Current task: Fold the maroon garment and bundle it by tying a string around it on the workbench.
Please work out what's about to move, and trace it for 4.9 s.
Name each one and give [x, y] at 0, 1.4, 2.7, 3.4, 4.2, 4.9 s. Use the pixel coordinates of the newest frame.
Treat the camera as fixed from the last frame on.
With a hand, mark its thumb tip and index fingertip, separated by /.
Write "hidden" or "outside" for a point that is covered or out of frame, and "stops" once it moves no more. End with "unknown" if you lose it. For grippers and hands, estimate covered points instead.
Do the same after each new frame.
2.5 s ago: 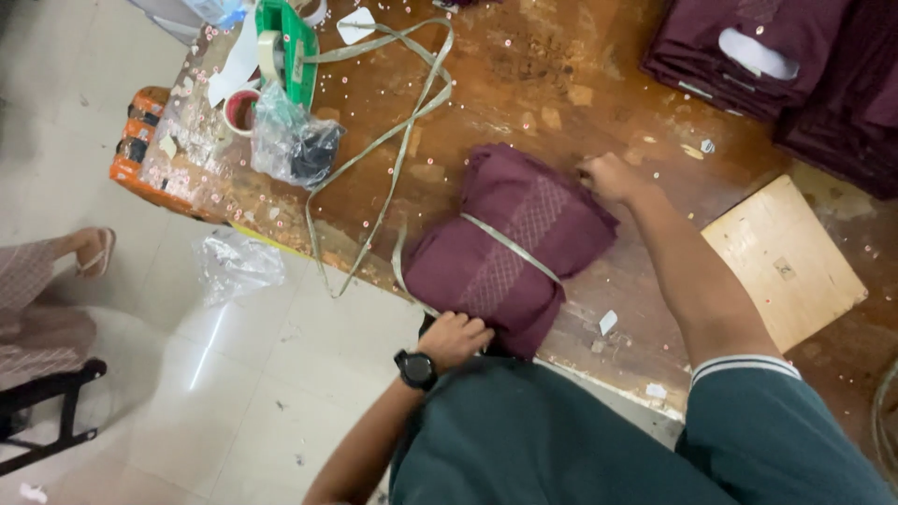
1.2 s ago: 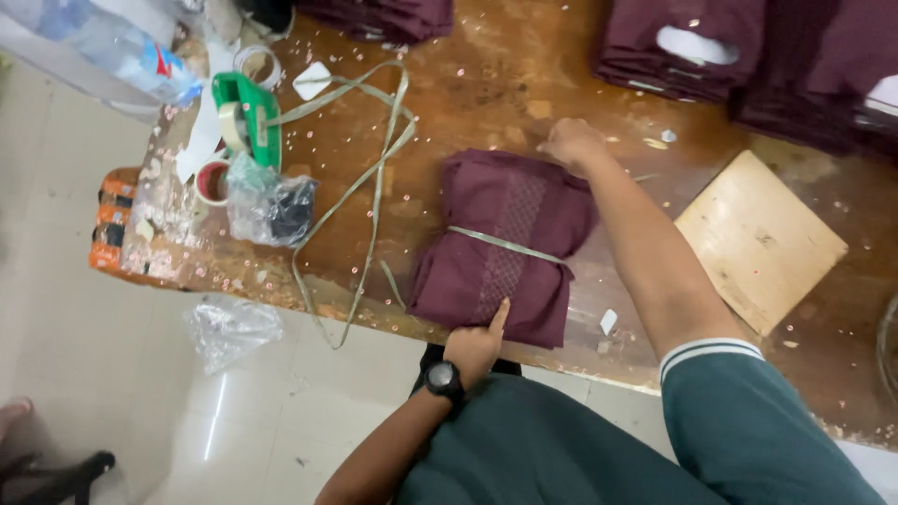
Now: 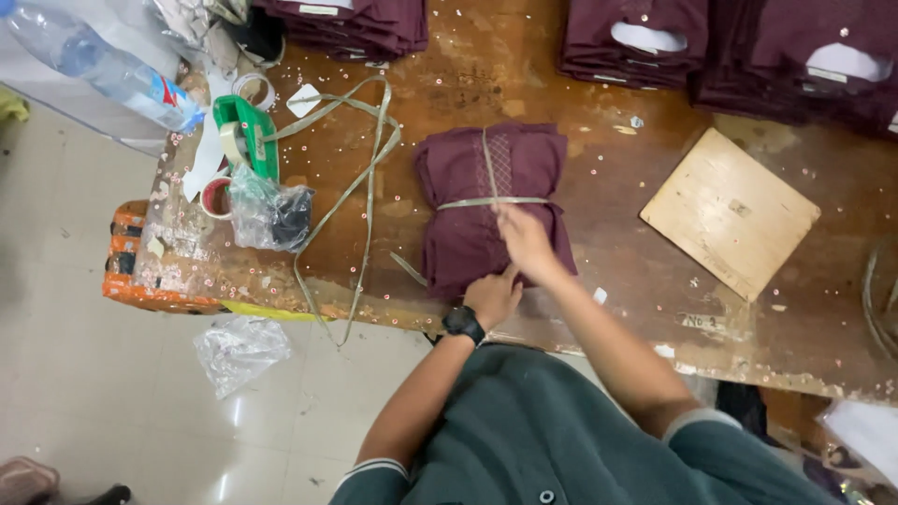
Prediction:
left hand: [520, 288]/[517, 267] [493, 234]/[497, 250] [494, 237]/[497, 241] [497, 230]/[497, 238] [490, 226]/[493, 235] [490, 225]/[494, 233]
right hand: [500, 220]/[492, 208] [499, 343]/[493, 345] [494, 157]/[491, 153] [515, 245]/[508, 237] [503, 216]/[493, 207] [501, 213]/[487, 191]

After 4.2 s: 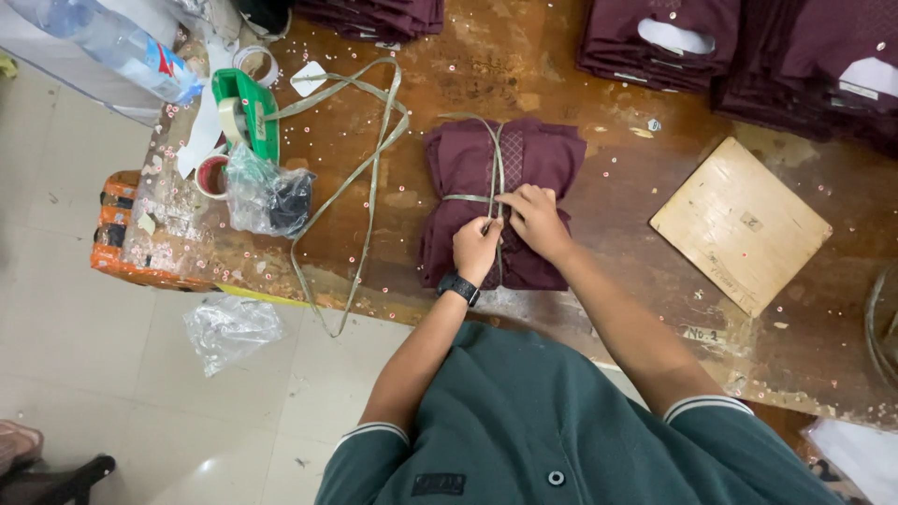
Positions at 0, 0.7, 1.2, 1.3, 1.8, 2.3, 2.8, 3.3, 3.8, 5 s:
right hand: [512, 211]/[503, 201] [510, 207]/[497, 183] [507, 216]/[496, 188] [507, 217]/[496, 191] [515, 206]/[502, 190] [503, 219]/[498, 194] [515, 207]/[504, 196] [519, 212]/[509, 184] [527, 212]/[514, 197] [526, 206]/[530, 207]

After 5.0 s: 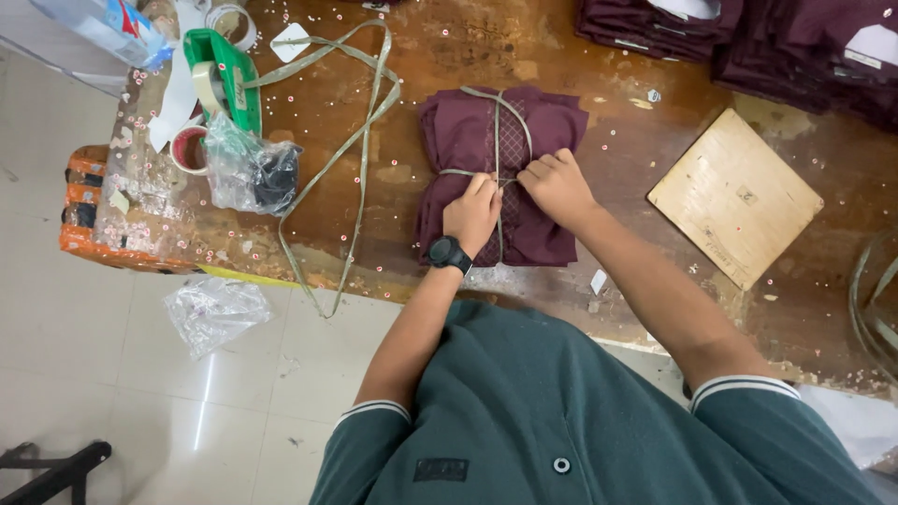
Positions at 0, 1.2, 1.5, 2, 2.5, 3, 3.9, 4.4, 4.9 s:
beige tying string: [501, 178] [503, 184] [500, 182] [503, 168] [499, 165] [506, 159] [501, 173] [509, 178] [515, 184]
left hand: [505, 188]/[496, 197] [503, 188]/[494, 200] [502, 197]/[491, 203] [508, 198]/[496, 208] [503, 216]/[500, 222] [506, 215]/[501, 205] [527, 194]/[513, 194] [520, 152]/[521, 148] [522, 163]/[516, 153]
right hand: [525, 180]/[530, 181] [498, 254]/[492, 260] [479, 240]/[470, 240] [490, 86]/[490, 98] [478, 79]/[478, 89] [471, 65]/[472, 72] [506, 186]/[499, 180] [501, 206]/[502, 215] [528, 213]/[522, 228]

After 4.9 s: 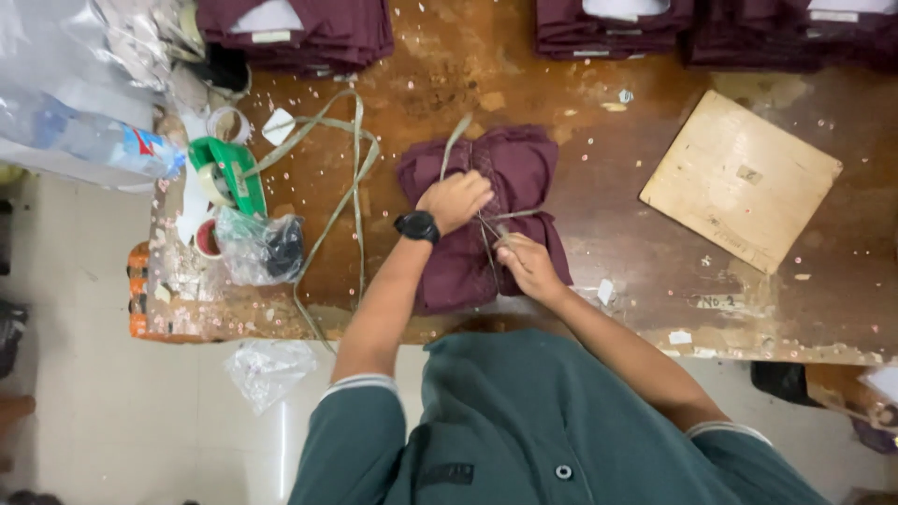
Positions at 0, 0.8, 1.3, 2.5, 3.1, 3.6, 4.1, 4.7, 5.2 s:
left hand: [493, 198]/[487, 189] [488, 217]/[491, 218] [488, 210]/[477, 215] [487, 214]/[475, 210] [484, 215]/[477, 213] [489, 214]/[482, 213] [487, 215]/[480, 214] [485, 205]/[484, 198] [460, 180]/[465, 166]
right hand: [500, 248]/[500, 262] [495, 250]/[493, 264] [527, 193]/[534, 204] [477, 228]/[484, 226] [492, 225]/[495, 227] [494, 218]/[495, 221] [500, 220]/[495, 214] [492, 242]/[491, 236] [495, 260]/[494, 259]

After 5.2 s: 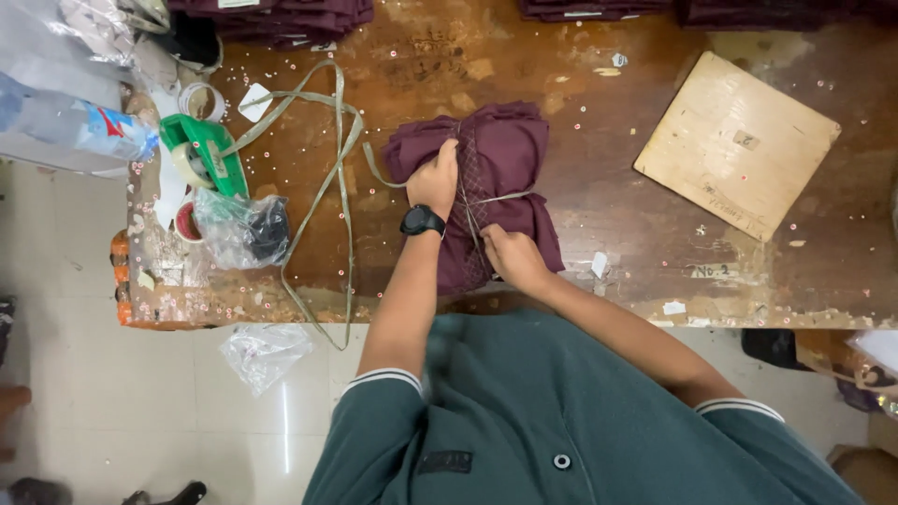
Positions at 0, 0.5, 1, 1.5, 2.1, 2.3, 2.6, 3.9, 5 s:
left hand: [449, 154]/[453, 139] [468, 220]/[466, 221] [468, 214]/[473, 211] [477, 225]/[480, 219] [461, 214]/[464, 217] stops
right hand: [487, 238]/[486, 236] [487, 242]/[483, 236] [481, 241]/[483, 239] [497, 216]/[493, 225] [474, 216]/[464, 209] [476, 215]/[467, 209] [476, 212]/[471, 207] stops

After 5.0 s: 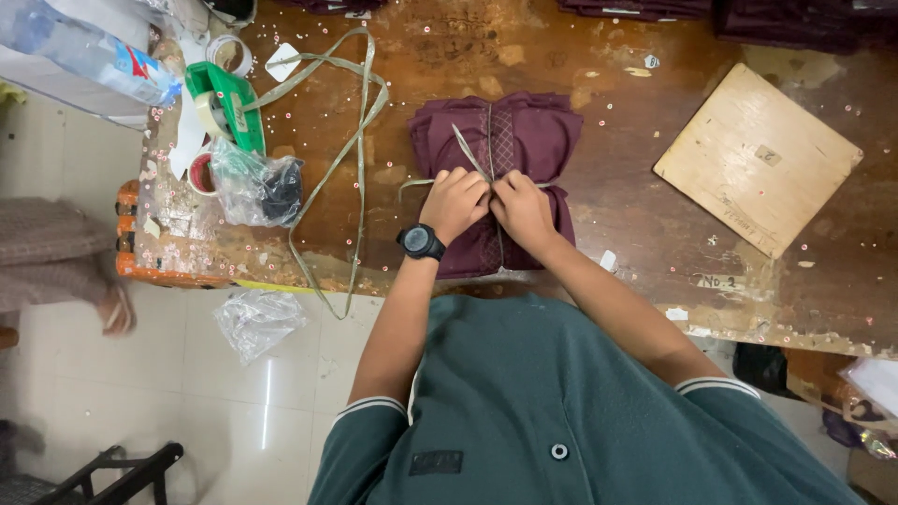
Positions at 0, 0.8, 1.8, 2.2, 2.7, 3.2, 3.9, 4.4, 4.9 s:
left hand: [486, 196]/[482, 194] [490, 191]/[488, 192] [489, 202]/[485, 199] [488, 197]/[483, 196] [482, 181]/[478, 181] [478, 179]/[473, 178] [498, 195]/[501, 194] [481, 188]/[486, 193] [481, 189]/[481, 196]
right hand: [496, 197]/[496, 189] [494, 201]/[498, 193] [489, 184]/[497, 188] [519, 170]/[515, 172] [476, 207]/[488, 215] [480, 230]/[497, 247] [512, 137]/[511, 164] [495, 191]/[489, 175] [491, 191]/[488, 186]

